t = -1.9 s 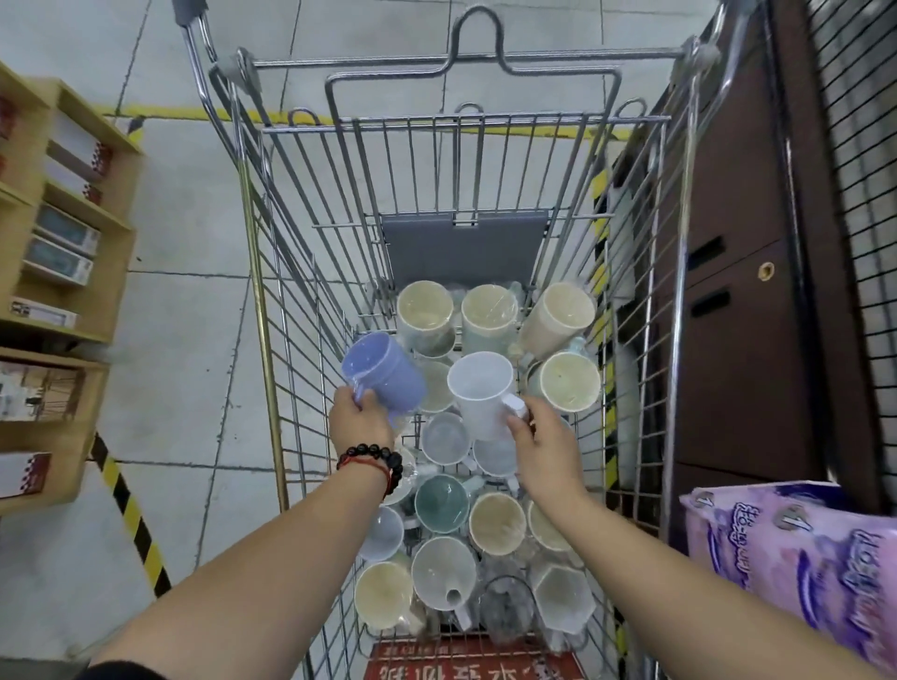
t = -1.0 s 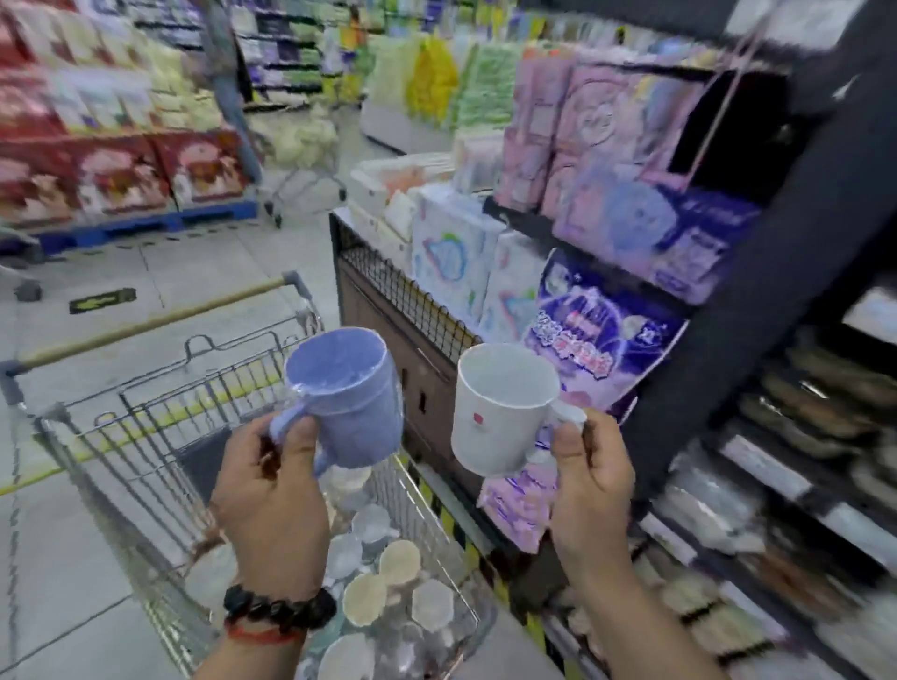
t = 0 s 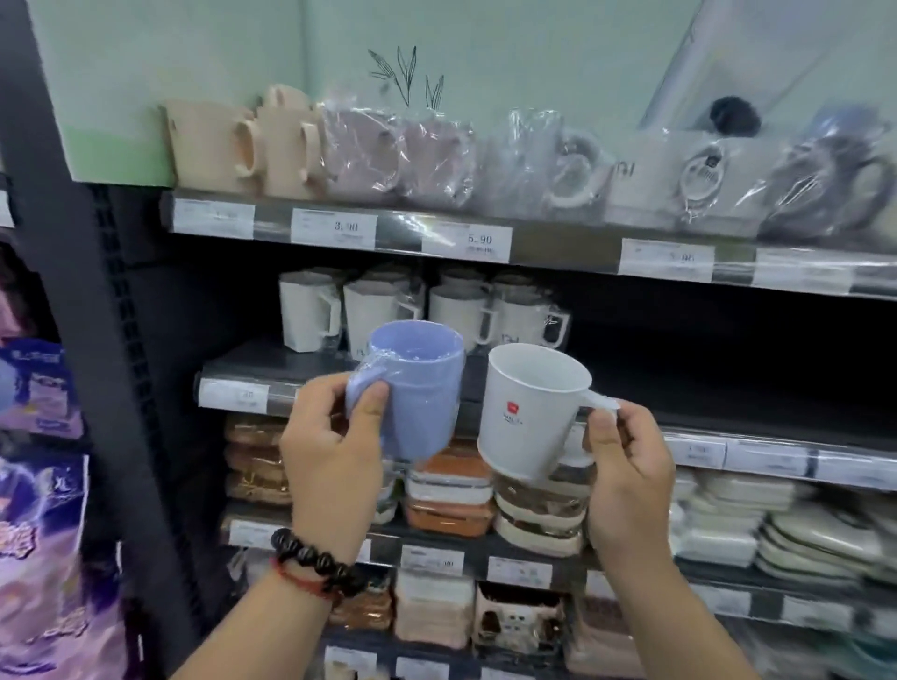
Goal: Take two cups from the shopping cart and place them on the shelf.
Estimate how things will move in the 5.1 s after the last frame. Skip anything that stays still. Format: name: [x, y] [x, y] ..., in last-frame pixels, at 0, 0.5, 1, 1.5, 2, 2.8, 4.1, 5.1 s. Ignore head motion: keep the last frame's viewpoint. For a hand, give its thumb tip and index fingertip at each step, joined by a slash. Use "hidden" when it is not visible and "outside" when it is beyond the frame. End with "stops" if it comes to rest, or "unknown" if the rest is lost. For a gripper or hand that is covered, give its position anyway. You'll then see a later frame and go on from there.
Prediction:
blue plastic mug: [415, 388] [447, 325] [466, 326] [475, 334] [467, 328] [460, 328] hidden hidden
white mug with red logo: [531, 411] [527, 340] [526, 345] [533, 347] [528, 347] [527, 339] hidden hidden
left hand: [375, 382]/[373, 388] [434, 317]/[431, 333] [515, 348]/[499, 335] [478, 340]/[438, 272] [473, 339]/[436, 283] [433, 394]/[419, 364] unknown
right hand: [601, 406]/[584, 410] [567, 334]/[562, 348] [559, 338]/[554, 344] [570, 341]/[565, 347] [566, 340]/[560, 345] [553, 378]/[546, 372] outside outside

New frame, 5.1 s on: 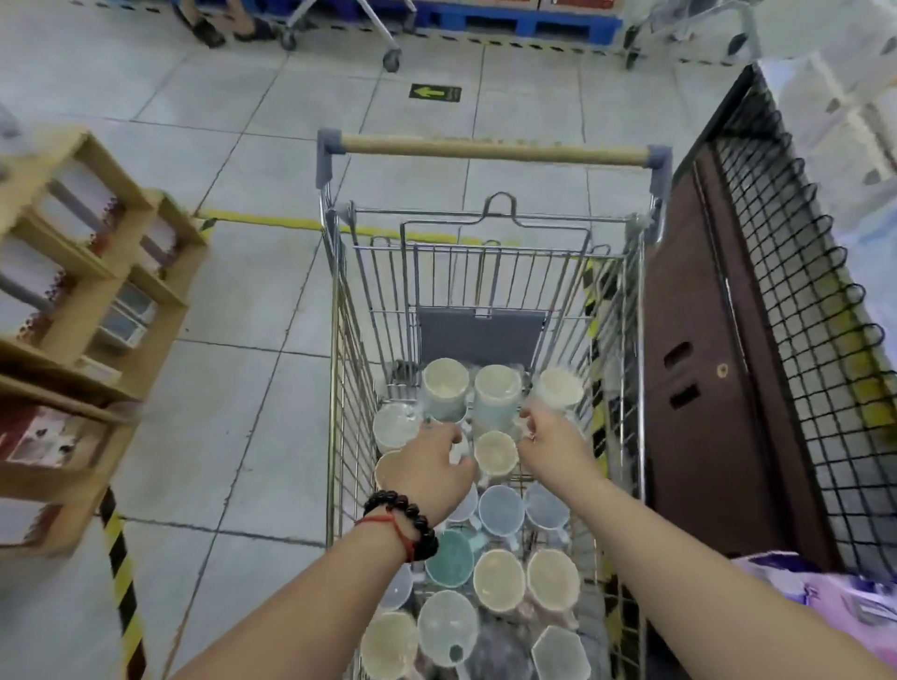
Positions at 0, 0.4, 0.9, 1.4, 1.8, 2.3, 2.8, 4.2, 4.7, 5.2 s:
teal mug with cream rim: [446, 388] [446, 388] [446, 388] [434, 377] [430, 389] [450, 389] [444, 386] outside hidden hidden
teal mug with cream rim: [498, 395] [498, 395] [485, 403] [523, 399] [520, 401] [521, 414] [524, 430] outside hidden hidden
left hand: [471, 453]/[463, 433] [458, 450]/[451, 435] [468, 405]/[479, 378] [463, 376]/[468, 367] [421, 419]/[440, 404] [481, 392]/[469, 412] [480, 398]/[437, 408] outside unknown
right hand: [524, 440]/[518, 417] [530, 391]/[519, 363] [518, 395]/[516, 385] [551, 403]/[558, 399] [539, 410]/[551, 408] [539, 424]/[551, 425] [543, 438]/[557, 436] unknown

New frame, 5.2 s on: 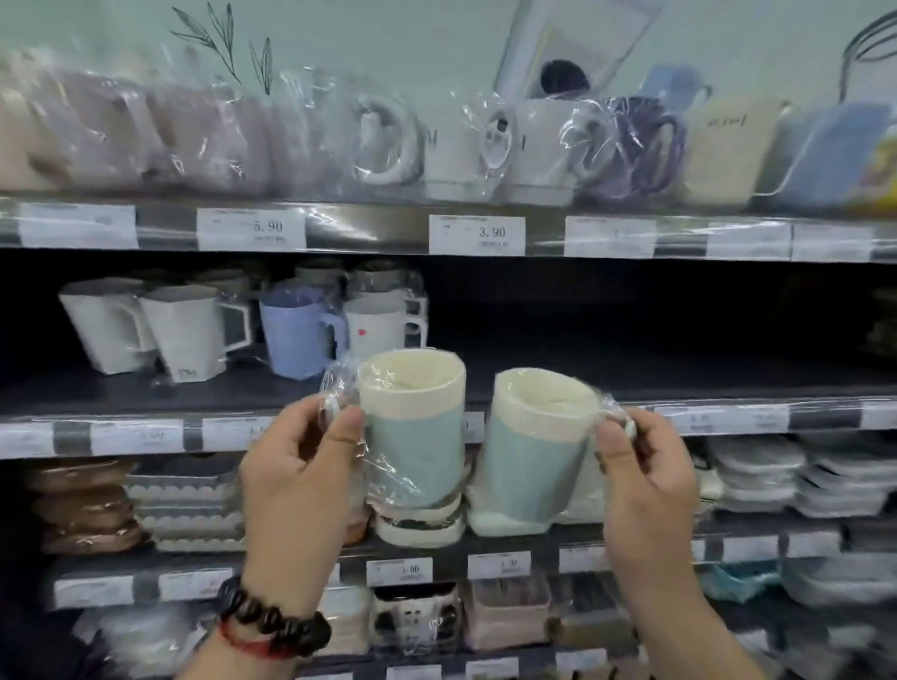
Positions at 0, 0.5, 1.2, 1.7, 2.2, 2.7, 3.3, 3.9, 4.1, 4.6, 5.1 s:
teal mug with cream rim: [412, 426] [488, 334] [540, 320] [509, 310] [471, 285] [461, 278] [454, 274] [453, 273] [455, 280] stops
teal mug with cream rim: [537, 444] [583, 345] [586, 327] [565, 315] [529, 294] [511, 286] [505, 279] [504, 278] [505, 281] stops
left hand: [353, 406]/[358, 419] [467, 314]/[459, 328] [545, 332]/[536, 323] [529, 315]/[482, 293] [491, 291]/[449, 286] [468, 288]/[461, 293] [467, 288]/[441, 285] [468, 291]/[438, 291] [468, 297]/[455, 300] [523, 326]/[510, 328] [268, 579]/[251, 541]
right hand: [608, 420]/[600, 418] [637, 320]/[631, 319] [618, 302]/[615, 301] [592, 292]/[592, 292] [554, 275]/[557, 275] [515, 292]/[546, 267] [497, 293]/[525, 276] [497, 297]/[523, 277] [506, 297]/[515, 282] [534, 342]/[521, 329] [345, 544]/[322, 532]

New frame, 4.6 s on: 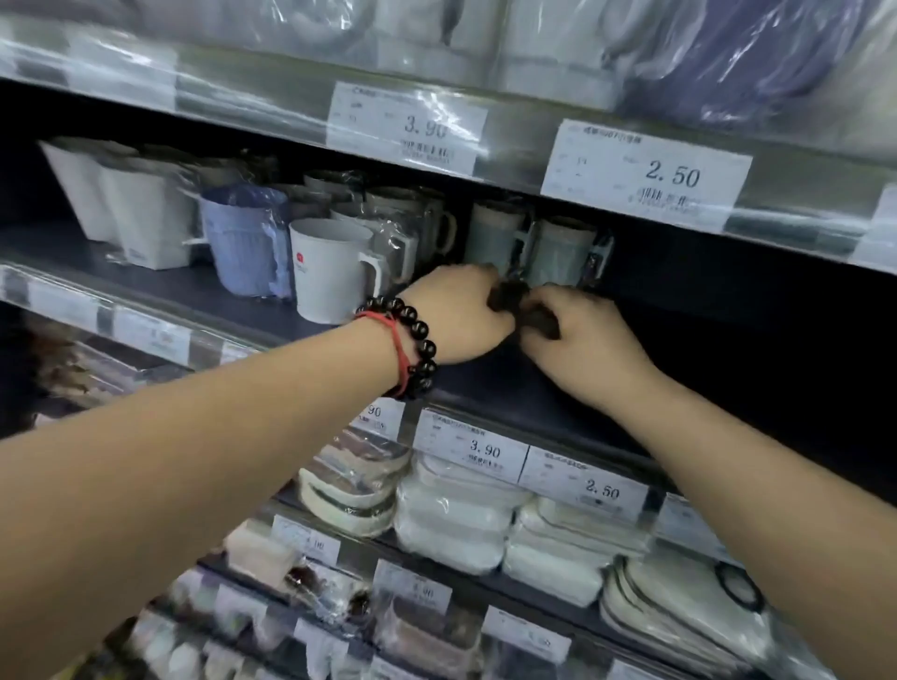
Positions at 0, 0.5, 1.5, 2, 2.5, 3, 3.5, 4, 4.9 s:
left hand: [507, 306]/[494, 305] outside outside outside outside outside outside outside outside
right hand: [525, 335]/[517, 313] [54, 509]/[57, 480] outside outside outside outside outside outside outside

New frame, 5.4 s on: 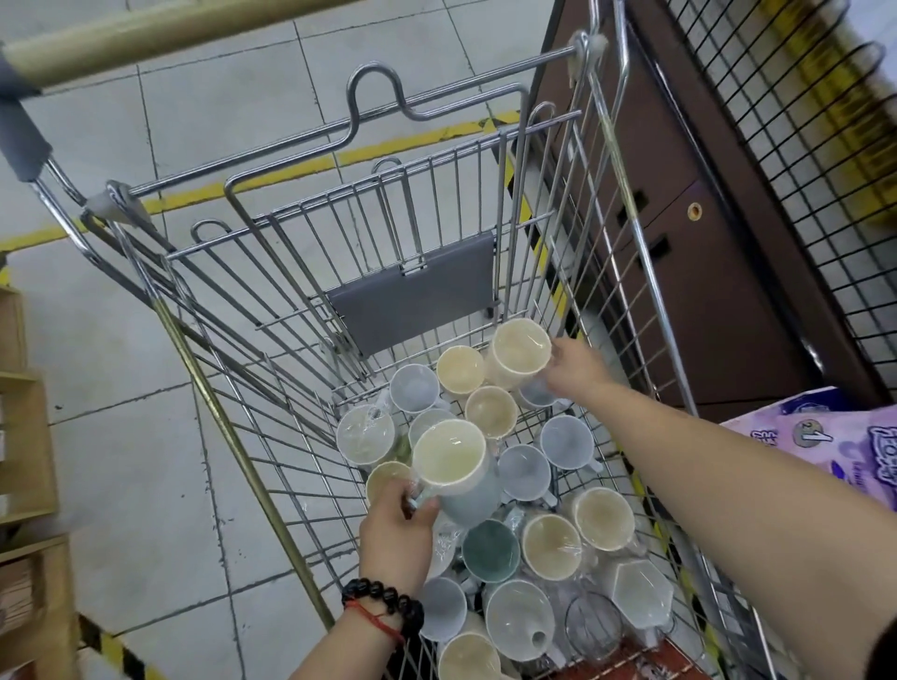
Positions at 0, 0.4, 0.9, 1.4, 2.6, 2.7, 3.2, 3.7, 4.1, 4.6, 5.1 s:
teal mug with cream rim: [457, 470] [473, 468] [845, 620] hidden hidden hidden hidden hidden hidden hidden hidden
pink mug with cream rim: [517, 355] [558, 381] outside hidden hidden hidden hidden hidden hidden hidden hidden
left hand: [434, 498]/[428, 494] [450, 492]/[439, 497] [724, 617]/[716, 619] unknown
right hand: [546, 375]/[545, 369] [582, 387]/[587, 399] outside unknown

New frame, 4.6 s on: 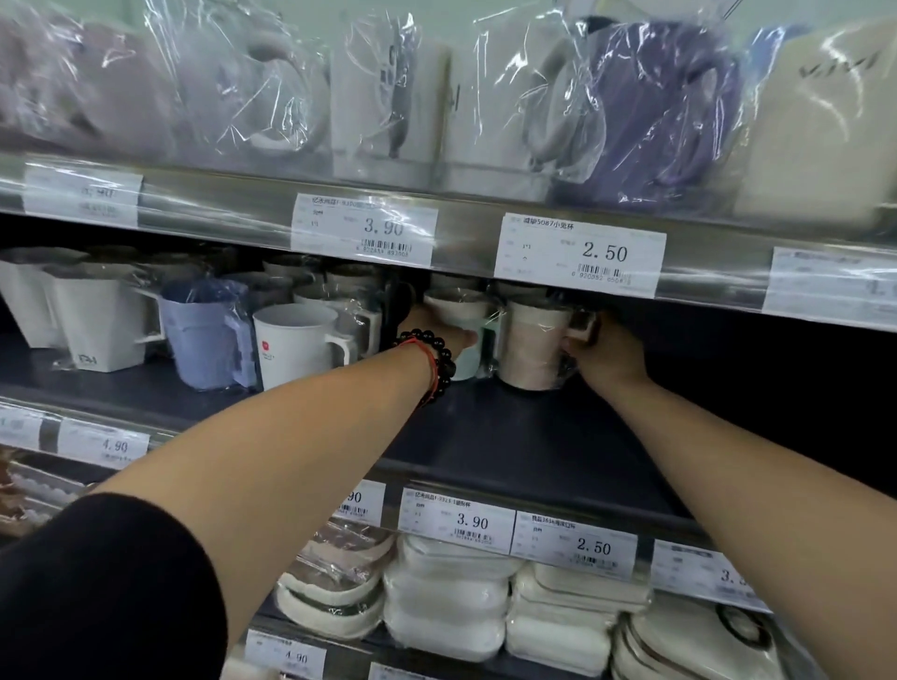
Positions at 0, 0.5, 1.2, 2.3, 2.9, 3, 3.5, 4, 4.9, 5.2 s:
teal mug with cream rim: [458, 329] [451, 315] [450, 310] [422, 328] hidden hidden hidden hidden hidden hidden
pink mug with cream rim: [534, 344] [522, 334] [518, 327] [494, 341] hidden hidden hidden hidden hidden hidden
left hand: [480, 331]/[436, 307] [469, 335]/[429, 312] [470, 335]/[432, 316] [225, 453]/[231, 434] unknown
right hand: [567, 338]/[582, 323] [551, 329]/[567, 317] [551, 323]/[560, 309] [253, 454]/[236, 448] outside outside outside outside outside outside

